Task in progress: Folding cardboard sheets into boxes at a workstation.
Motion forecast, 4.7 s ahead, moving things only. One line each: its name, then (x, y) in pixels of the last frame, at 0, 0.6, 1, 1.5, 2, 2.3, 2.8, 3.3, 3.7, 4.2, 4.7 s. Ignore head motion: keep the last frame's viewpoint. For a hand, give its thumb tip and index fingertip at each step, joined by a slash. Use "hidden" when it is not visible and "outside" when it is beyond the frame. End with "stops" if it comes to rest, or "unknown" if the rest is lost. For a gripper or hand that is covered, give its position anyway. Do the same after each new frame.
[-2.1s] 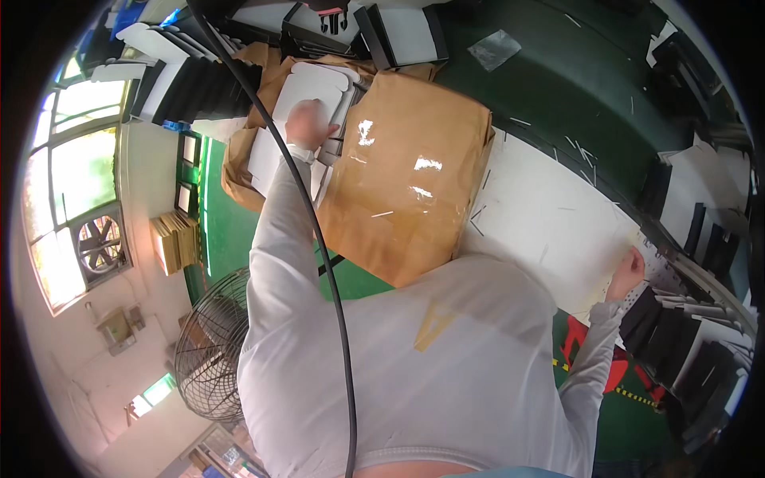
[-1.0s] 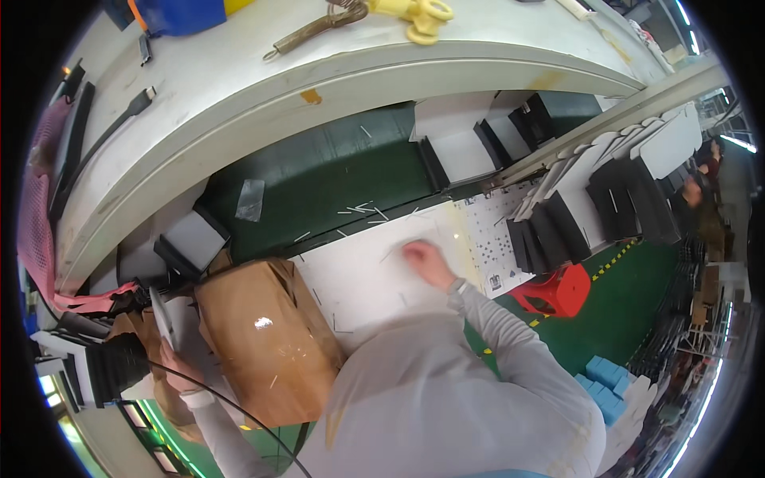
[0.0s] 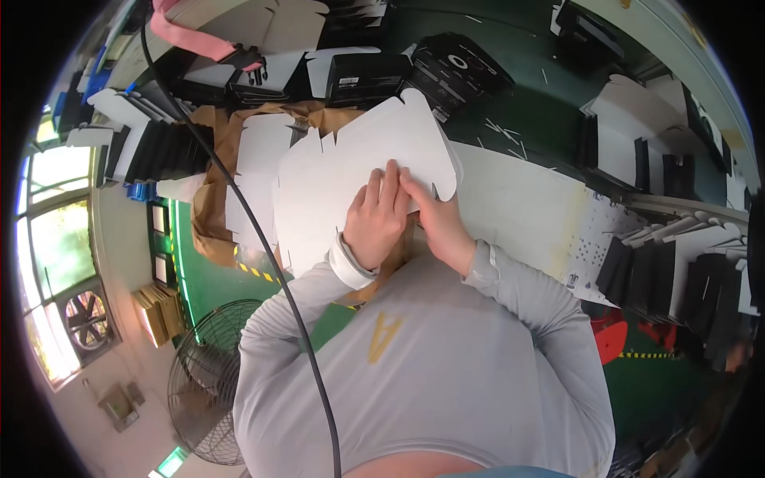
stack of flat white cardboard sheets: (356, 177) (489, 186) (524, 215) (512, 208) stops
black printed cardboard box: (460, 69) (460, 69) (460, 69) (460, 69) (452, 50) (469, 62) (465, 65) (506, 151) (511, 228) (608, 170) hidden
black and white folded box: (359, 74) (359, 74) (359, 74) (359, 74) (359, 74) (359, 74) (359, 74) (359, 74) (359, 74) (359, 74) (413, 57)
left hand: (401, 200)/(401, 171) (391, 167)/(392, 159) (482, 191)/(478, 175) (462, 143)/(438, 110) (442, 86)/(426, 62) (463, 105)/(457, 83) (422, 53)/(417, 58) (448, 115)/(484, 126) (478, 144)/(515, 161) (423, 65)/(413, 51) (404, 101)/(399, 83)
right hand: (409, 181)/(406, 167) (585, 231)/(581, 213) (582, 267)/(577, 256) (545, 242)/(545, 243) (490, 209)/(490, 209) (484, 207)/(483, 206) (464, 94)/(480, 74) (449, 222)/(457, 193) (529, 217)/(547, 186) (635, 185)/(640, 189) (581, 166)/(577, 162)

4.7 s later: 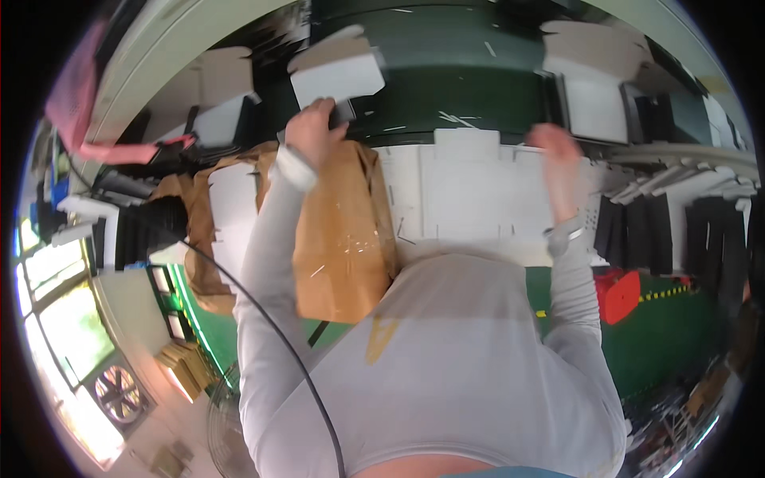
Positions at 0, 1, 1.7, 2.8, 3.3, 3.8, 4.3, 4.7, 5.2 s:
black and white folded box: (337, 78) hidden (591, 73) (582, 93) stops
white and black cardboard box blank: hidden hidden hidden hidden (489, 197) (492, 192) (506, 202) (467, 190) (475, 197)
left hand: (343, 125)/(333, 108) (443, 192)/(419, 169) (428, 189)/(417, 170) (429, 198)/(419, 180) (439, 209)/(430, 187) (473, 237)/(486, 212) (468, 235)/(480, 218) (468, 230)/(476, 209) (452, 197)/(422, 177)
right hand: (544, 135)/(539, 131) (542, 180)/(550, 166) (611, 88)/(625, 87) (591, 160)/(603, 151) (555, 210)/(575, 197) (549, 250)/(541, 259) (540, 234)/(536, 235) (500, 238)/(507, 215) (498, 243)/(503, 228)

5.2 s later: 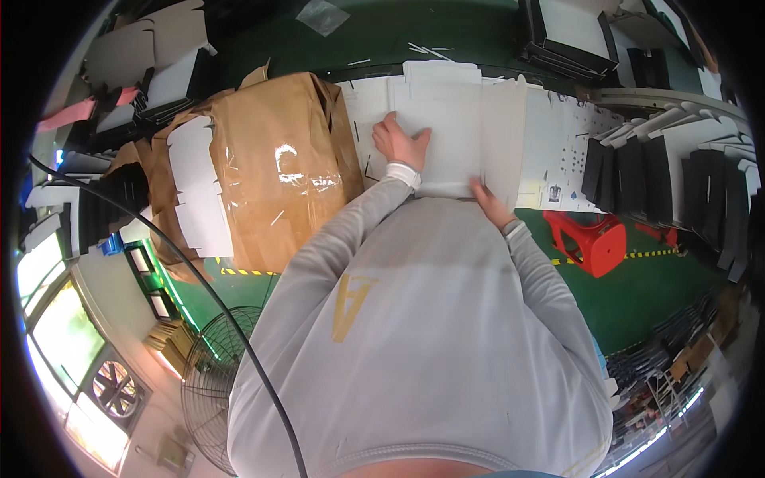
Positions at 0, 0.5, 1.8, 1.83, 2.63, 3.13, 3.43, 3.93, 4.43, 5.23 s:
white and black cardboard box blank: (452, 134) (458, 143) (449, 150) (449, 150) (433, 147) (437, 148) (440, 151) (440, 145) (443, 142) (453, 97)
left hand: (426, 134)/(393, 112) (421, 128)/(422, 109) (419, 103)/(428, 72) (418, 104)/(427, 71) (409, 116)/(414, 106) (439, 109)/(435, 108) (458, 115)/(457, 109) (408, 116)/(402, 113) (406, 103)/(406, 103) (352, 142)/(349, 141)
right hand: (478, 184)/(484, 168) (502, 130)/(498, 124) (491, 106)/(477, 113) (490, 107)/(476, 115) (472, 79)/(452, 101) (469, 80)/(452, 97) (468, 84)/(453, 100) (481, 84)/(471, 106) (485, 79)/(469, 87) (497, 126)/(511, 126)

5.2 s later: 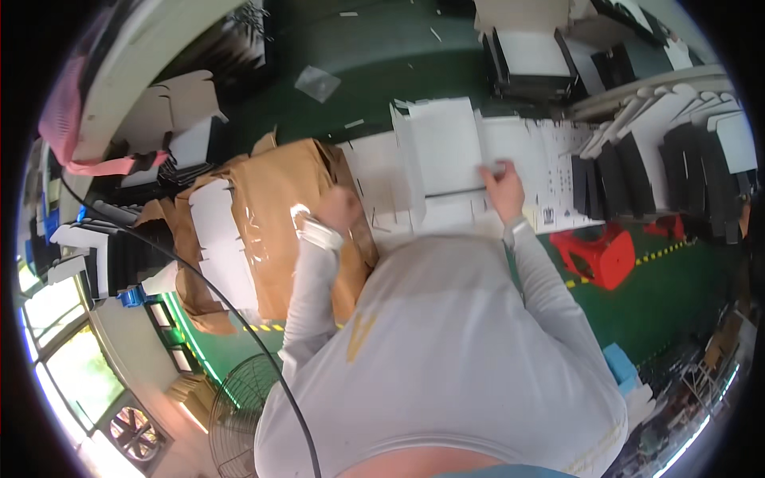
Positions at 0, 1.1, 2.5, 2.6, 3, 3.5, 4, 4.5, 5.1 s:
white and black cardboard box blank: (442, 151) (442, 192) (434, 203) (439, 207) (442, 212) (444, 211) (438, 214) (460, 87) (539, 62)
left hand: (358, 203)/(355, 202) (417, 145)/(425, 149) (405, 171)/(409, 173) (407, 171)/(411, 173) (419, 175)/(427, 174) (417, 180)/(427, 175) (411, 180)/(420, 175) (414, 181)/(420, 180) (408, 189)/(388, 172)
right hand: (485, 170)/(498, 168) (478, 186)/(485, 176) (474, 186)/(461, 165) (474, 194)/(456, 176) (456, 192)/(452, 180) (472, 195)/(466, 185) (441, 187)/(440, 179) (530, 103)/(536, 103) (565, 97)/(569, 96)

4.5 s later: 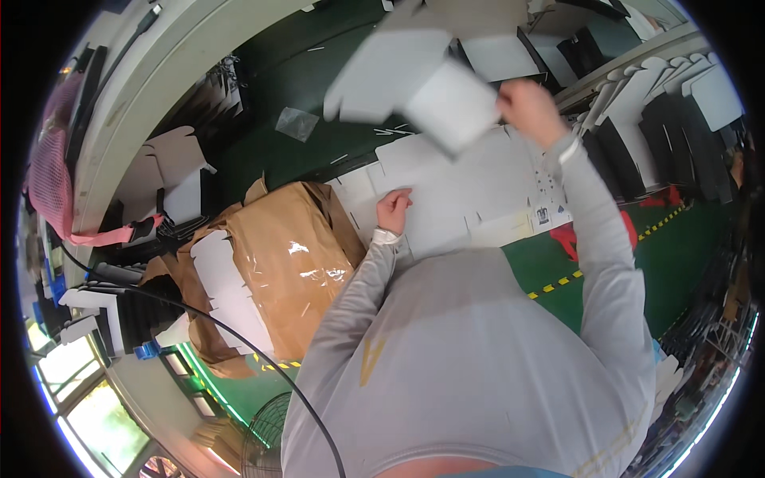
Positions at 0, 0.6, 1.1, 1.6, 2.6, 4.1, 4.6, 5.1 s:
white and black cardboard box blank: (433, 98) (505, 58) (498, 46) (494, 61) (494, 61) (494, 61) (494, 61) hidden
white and black cardboard box blank: (445, 194) (445, 194) (444, 190) (420, 194) (427, 195) (428, 207) (431, 217) (434, 213)
left hand: (404, 198)/(409, 196) (399, 206)/(377, 193) (398, 197)/(380, 199) (362, 191)/(359, 198) (443, 217)/(442, 192) (395, 182)/(392, 173) (403, 179)/(403, 177) (399, 178)/(396, 152)
right hand: (504, 100)/(509, 99) (537, 88)/(541, 86) (536, 38)/(541, 38) (535, 56)/(540, 48) (480, 219)/(471, 191) (455, 157)/(451, 154) (453, 153)/(452, 166) (455, 151)/(447, 170)

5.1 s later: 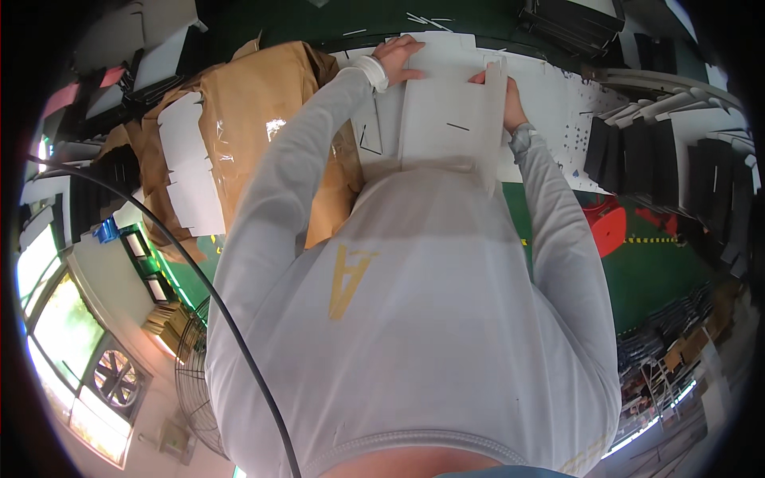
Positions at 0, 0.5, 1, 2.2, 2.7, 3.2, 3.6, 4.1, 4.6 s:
white and black cardboard box blank: (445, 122) (444, 121) (449, 124) (438, 120) (438, 120) (440, 122) (442, 119) (449, 79) (462, 66)
left hand: (417, 73)/(423, 46) (418, 71)/(428, 38) (428, 90)/(433, 81) (436, 82)/(430, 78) (417, 82)/(419, 78) (417, 81)/(419, 78) (443, 81)/(443, 76) (415, 133)/(400, 113) (376, 33)/(380, 35)
right hand: (491, 68)/(474, 84) (487, 70)/(472, 83) (505, 49)/(489, 77) (473, 52)/(468, 73) (472, 51)/(471, 75) (475, 55)/(473, 78) (481, 53)/(469, 71) (490, 115)/(488, 127) (499, 89)/(511, 78)

